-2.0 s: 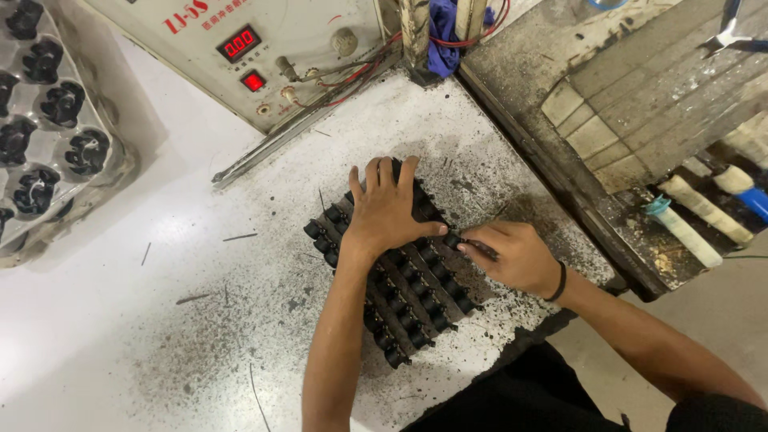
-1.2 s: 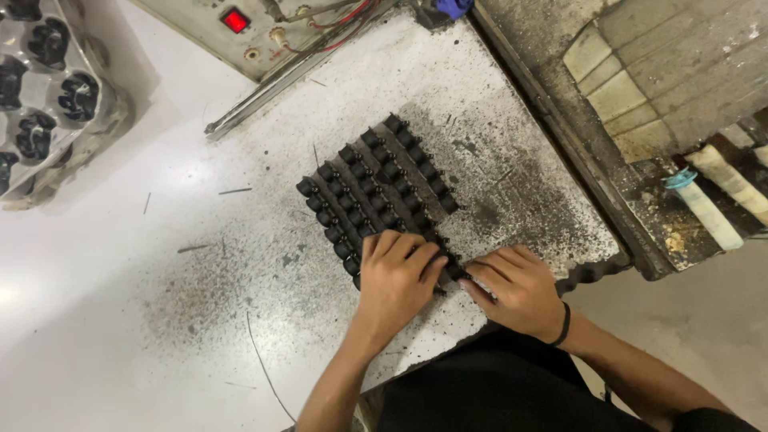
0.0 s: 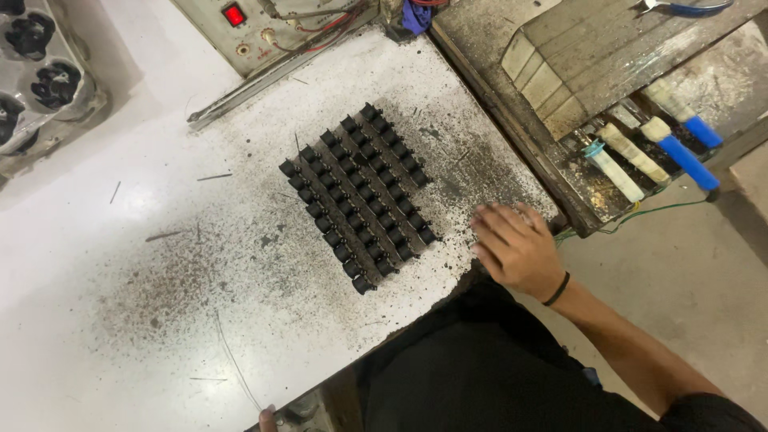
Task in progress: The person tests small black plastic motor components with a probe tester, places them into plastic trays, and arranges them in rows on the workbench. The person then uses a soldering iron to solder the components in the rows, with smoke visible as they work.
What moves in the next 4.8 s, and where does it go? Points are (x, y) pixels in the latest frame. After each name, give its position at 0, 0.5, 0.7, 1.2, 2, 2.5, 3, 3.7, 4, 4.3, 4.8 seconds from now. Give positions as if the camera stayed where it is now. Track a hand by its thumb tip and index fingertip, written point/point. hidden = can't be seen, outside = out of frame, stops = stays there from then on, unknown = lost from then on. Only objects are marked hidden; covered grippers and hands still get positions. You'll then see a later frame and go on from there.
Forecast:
soldering iron with cream taped handle: (622, 144) (622, 144) (622, 144) (622, 144) (649, 240) (493, 190) (544, 196) (522, 188) (519, 187) (516, 184) (505, 180)
long thin solder wire: (234, 362) (424, 356) (398, 361) (500, 329) (563, 261) (478, 208) (394, 155) (411, 172) stops
left hand: (258, 381)/(243, 383) (369, 392)/(371, 392) (354, 377)/(355, 377) (460, 357)/(462, 343) (541, 286)/(547, 278) (510, 213)/(517, 203) (408, 206)/(412, 180) (435, 219)/(430, 198) (432, 218)/(429, 196) (434, 213)/(430, 196) (438, 214)/(435, 197)
right hand: (485, 232)/(488, 213) (435, 334)/(419, 328) (486, 328)/(475, 301) (518, 337)/(504, 329) (654, 261)/(668, 260) (494, 302)/(507, 255) (563, 211)/(552, 194) (536, 202)/(543, 187) (531, 198)/(540, 187) (530, 198)/(535, 182) (517, 197)/(523, 177)

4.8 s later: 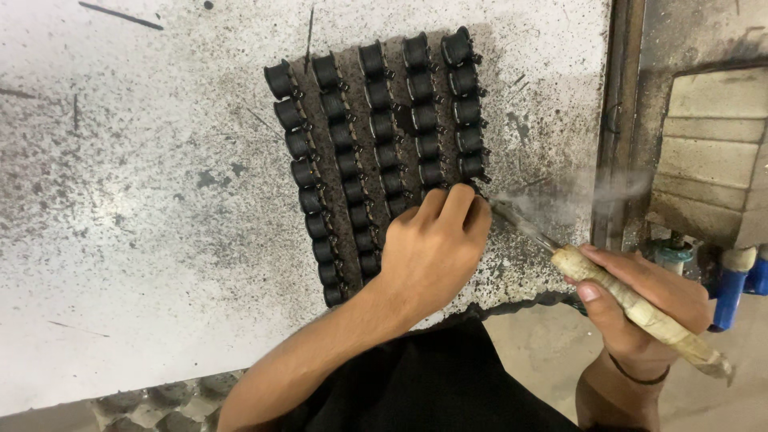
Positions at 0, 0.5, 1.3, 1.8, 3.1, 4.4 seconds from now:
soldering iron with cream taped handle: (594, 276) (606, 267) (606, 257) (607, 260) (615, 234) (607, 190)
long thin solder wire: (485, 203) (485, 200) hidden hidden (317, 333) (324, 322)
left hand: (465, 227)/(474, 207) (456, 217)/(467, 195) (449, 110)/(459, 104) (464, 199)/(472, 185) (471, 180)/(475, 173) (468, 152)/(483, 139)
right hand: (577, 277)/(592, 245) (614, 276)/(614, 253) (616, 261)/(614, 241) (609, 263)/(616, 243) (618, 232)/(650, 217) (601, 193)/(624, 173)

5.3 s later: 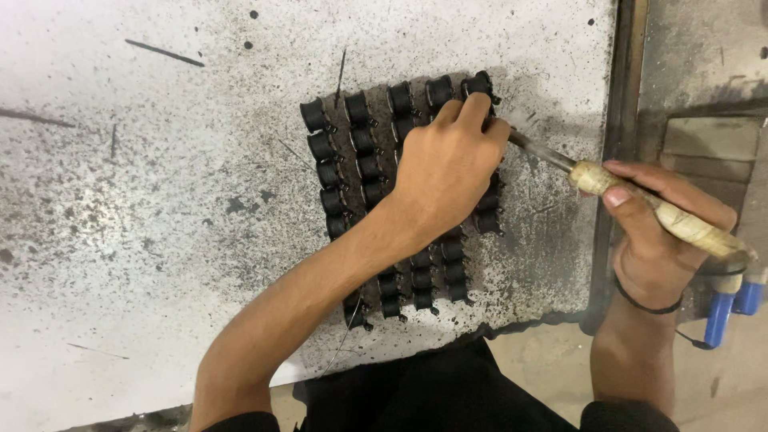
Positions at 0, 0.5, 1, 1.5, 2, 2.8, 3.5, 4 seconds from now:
soldering iron with cream taped handle: (610, 188) (622, 170) (614, 148) (610, 135) (595, 144) (612, 142) (616, 140) (581, 149)
long thin solder wire: (355, 312) (351, 325) (355, 294) (362, 288) (332, 321) (356, 290) (357, 284) (336, 318)
left hand: (477, 148)/(486, 133) (470, 136)/(509, 111) (459, 111)/(472, 98) (472, 102)/(482, 88) (419, 112)/(434, 90) (470, 103)/(473, 98) (462, 97)/(467, 88) (424, 112)/(434, 99)
right hand: (613, 185)/(625, 174) (635, 174)/(636, 157) (624, 146)/(651, 138) (601, 139)/(611, 116) (603, 145)/(615, 128) (612, 137)/(622, 120) (609, 146)/(625, 120) (582, 145)/(589, 131)

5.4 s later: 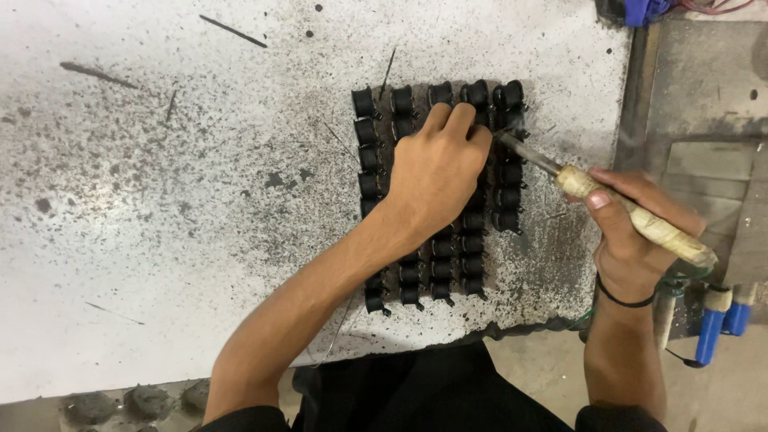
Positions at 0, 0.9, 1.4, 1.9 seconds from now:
soldering iron with cream taped handle: (594, 196) (581, 196) (589, 215) (581, 222)
left hand: (461, 148)/(467, 142) (472, 148)/(477, 140) (451, 152)/(462, 134) (458, 174)/(468, 166)
right hand: (596, 190)/(599, 173) (570, 187)/(587, 168) (594, 210)/(603, 200) (579, 217)/(588, 201)

